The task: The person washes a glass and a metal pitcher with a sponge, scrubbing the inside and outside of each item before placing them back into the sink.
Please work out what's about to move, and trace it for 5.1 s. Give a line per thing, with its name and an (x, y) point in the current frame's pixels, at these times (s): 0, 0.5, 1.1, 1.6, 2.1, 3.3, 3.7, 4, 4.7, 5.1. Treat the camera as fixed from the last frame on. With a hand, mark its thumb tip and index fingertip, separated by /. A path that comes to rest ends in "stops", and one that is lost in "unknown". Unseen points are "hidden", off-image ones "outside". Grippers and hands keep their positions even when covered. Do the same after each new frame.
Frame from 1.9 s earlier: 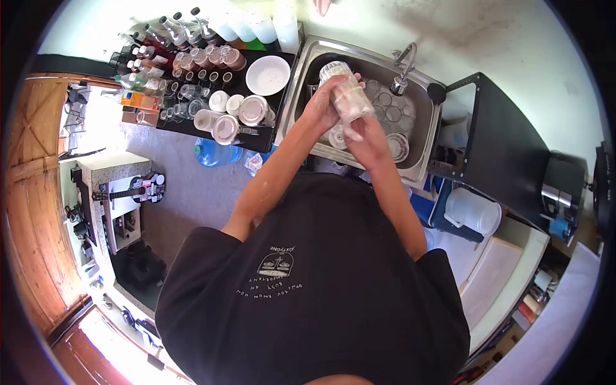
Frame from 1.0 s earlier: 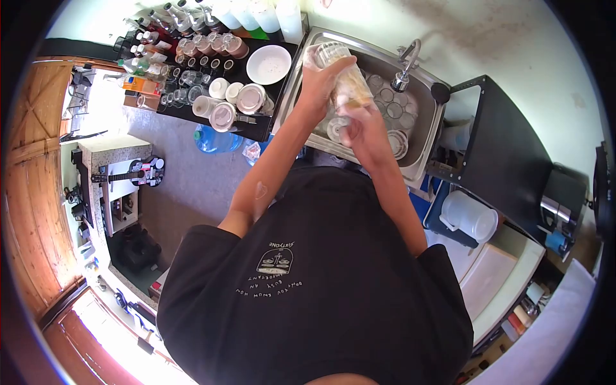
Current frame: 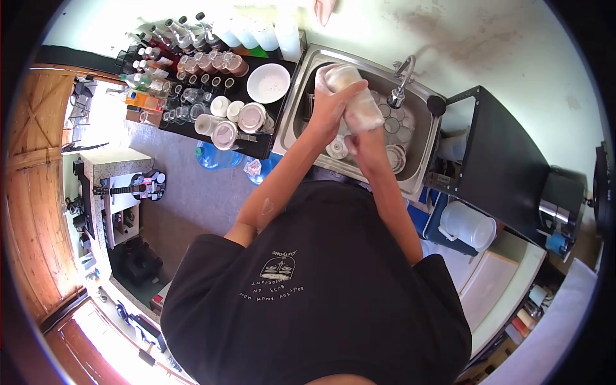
clear soapy drinking glass: (353, 98) (355, 97) (356, 99) (356, 99) (357, 99) (352, 103) (340, 97) (344, 108) (344, 123) (327, 110)
yellow and green sponge: (354, 101) (358, 101) (360, 104) (361, 104) (361, 105) (355, 105) (395, 126) (390, 113) (360, 115) (382, 113)
left hand: (362, 89)/(344, 69) (359, 84)/(345, 67) (358, 84)/(344, 72) (361, 85)/(354, 74) (358, 85)/(359, 79) (355, 84)/(355, 83) (329, 69)/(334, 73) (335, 74)/(349, 84) (337, 83)/(353, 97) (317, 78)/(332, 89)
right hand: (351, 114)/(348, 103) (373, 110)/(361, 98) (354, 113)/(352, 102) (373, 105)/(363, 96) (357, 112)/(356, 99) (365, 116)/(359, 106) (406, 134)/(398, 120) (386, 118)/(393, 102) (354, 114)/(351, 98) (397, 108)/(378, 97)

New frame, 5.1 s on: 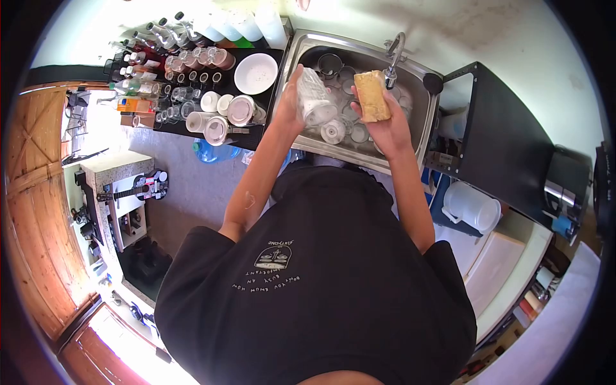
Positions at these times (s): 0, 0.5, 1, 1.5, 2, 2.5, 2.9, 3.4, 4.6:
clear soapy drinking glass: (314, 97) (329, 103) (318, 94) (311, 99) (299, 93) (289, 94) (287, 89) (304, 89) (377, 120)
yellow and green sponge: (372, 96) (341, 88) (365, 113) (329, 110) (296, 91) (287, 100) (290, 93) (307, 97) (397, 150)
left hand: (300, 65)/(317, 75) (315, 66)/(337, 73) (302, 70)/(320, 73) (296, 78)/(313, 80) (302, 84)/(293, 67) (287, 80)/(281, 70) (283, 71)/(288, 64) (303, 72)/(310, 70) (371, 102)/(383, 113)
right hand: (387, 89)/(366, 80) (344, 95)/(339, 82) (356, 118)/(358, 102) (335, 125)/(330, 103) (323, 108)/(307, 96) (293, 110)/(287, 99) (284, 109)/(281, 98) (322, 108)/(310, 96) (391, 148)/(389, 140)

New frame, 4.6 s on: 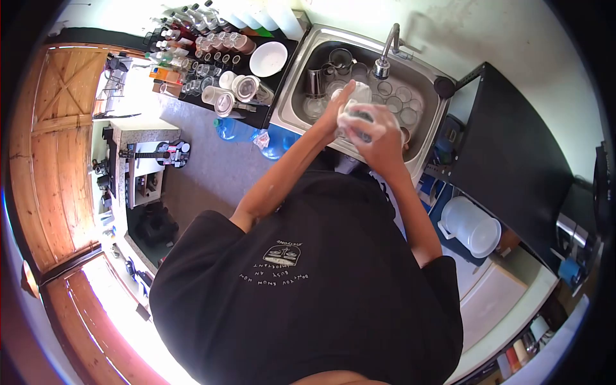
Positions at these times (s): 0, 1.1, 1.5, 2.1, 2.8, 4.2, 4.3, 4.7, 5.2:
clear soapy drinking glass: (357, 102) (300, 88) (259, 82) (236, 77) (290, 81) (264, 79) (264, 80) (249, 93) (243, 104)
yellow and green sponge: (360, 125) (340, 88) (284, 86) (260, 81) (298, 105) (282, 92) (286, 94) (292, 78) (268, 53)
left hand: (350, 84)/(365, 97) (307, 105)/(300, 80) (249, 71)/(269, 69) (222, 71)/(240, 65) (278, 65)/(299, 70) (256, 69)/(273, 69) (257, 70)/(274, 71) (240, 80)/(257, 80) (234, 91)/(253, 93)
right hand: (354, 123)/(351, 114) (319, 83)/(322, 76) (258, 84)/(253, 74) (230, 84)/(229, 78) (277, 95)/(275, 91) (255, 92)/(253, 84) (258, 94)/(256, 87) (270, 74)/(272, 68) (254, 55)/(260, 46)

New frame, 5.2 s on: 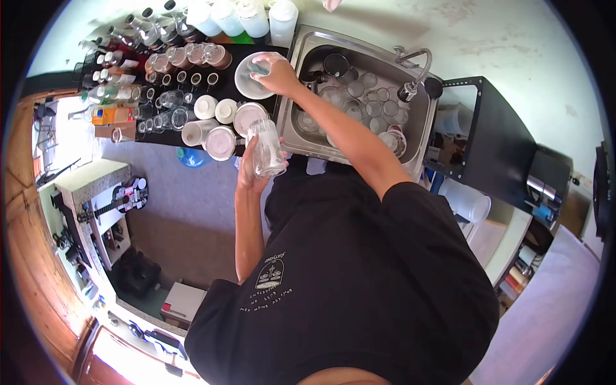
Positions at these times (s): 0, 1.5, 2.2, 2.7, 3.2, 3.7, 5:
clear soapy drinking glass: (267, 147) (419, 88) (391, 83) (383, 83) (372, 79) (369, 80) hidden
left hand: (253, 134)/(271, 130) (376, 106)/(369, 107) (369, 113)/(360, 108) (367, 104)/(358, 97) (361, 103)/(351, 97) (361, 105)/(351, 100) (307, 102)/(315, 105)
right hand: (252, 75)/(257, 61) (413, 90)/(428, 83) (387, 87)/(392, 72) (385, 91)/(379, 71) (370, 86)/(365, 70) (367, 86)/(364, 71) (322, 96)/(321, 84)

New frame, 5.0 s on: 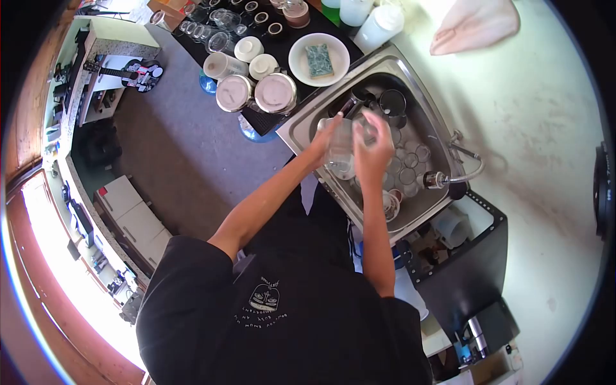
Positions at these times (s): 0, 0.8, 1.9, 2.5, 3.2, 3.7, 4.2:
yellow and green sponge: (319, 61) (314, 62) (359, 158) (370, 193) (376, 202) (398, 207) (395, 233)
ribbed clear drinking glass: (338, 141) (314, 146) (345, 146) (376, 173) (368, 181) (373, 191) (393, 206)
left hand: (341, 116)/(346, 124) (316, 118)/(330, 131) (355, 123)/(369, 141) (386, 150)/(389, 168) (380, 155)/(390, 170) (390, 168)/(395, 181) (404, 190)/(405, 198)
right hand: (358, 125)/(366, 113) (308, 70)/(307, 52) (351, 163)/(352, 146) (361, 200)/(365, 191) (367, 208)/(374, 202) (386, 215)/(395, 209) (388, 240)/(394, 237)

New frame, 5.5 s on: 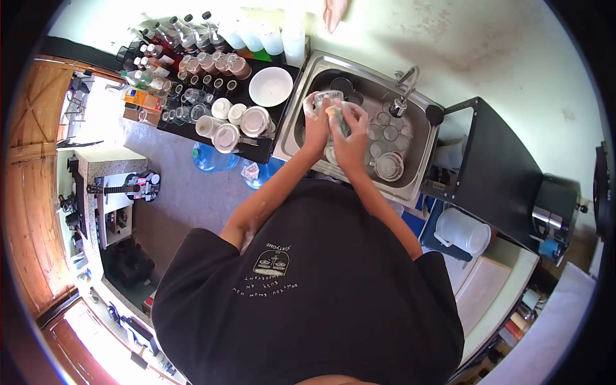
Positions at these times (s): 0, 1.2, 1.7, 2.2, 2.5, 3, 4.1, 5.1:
yellow and green sponge: (339, 118) (347, 97) (369, 91) (369, 111) (378, 103) (393, 118) (358, 122) (372, 107)
ribbed clear drinking glass: (328, 108) (334, 114) (351, 119) (356, 127) (363, 129) (357, 124) (347, 103) (355, 121)
left hand: (325, 99)/(319, 94) (326, 90)/(347, 95) (342, 93)/(361, 100) (353, 99)/(368, 104) (355, 100)/(374, 108) (348, 97)/(361, 105) (340, 90)/(340, 91) (345, 89)/(365, 101)
right hand: (336, 117)/(341, 101) (342, 107)/(341, 83) (361, 98)/(363, 76) (364, 124)/(362, 100) (372, 115)/(372, 93) (407, 109)/(389, 101) (356, 128)/(359, 113) (365, 114)/(367, 98)

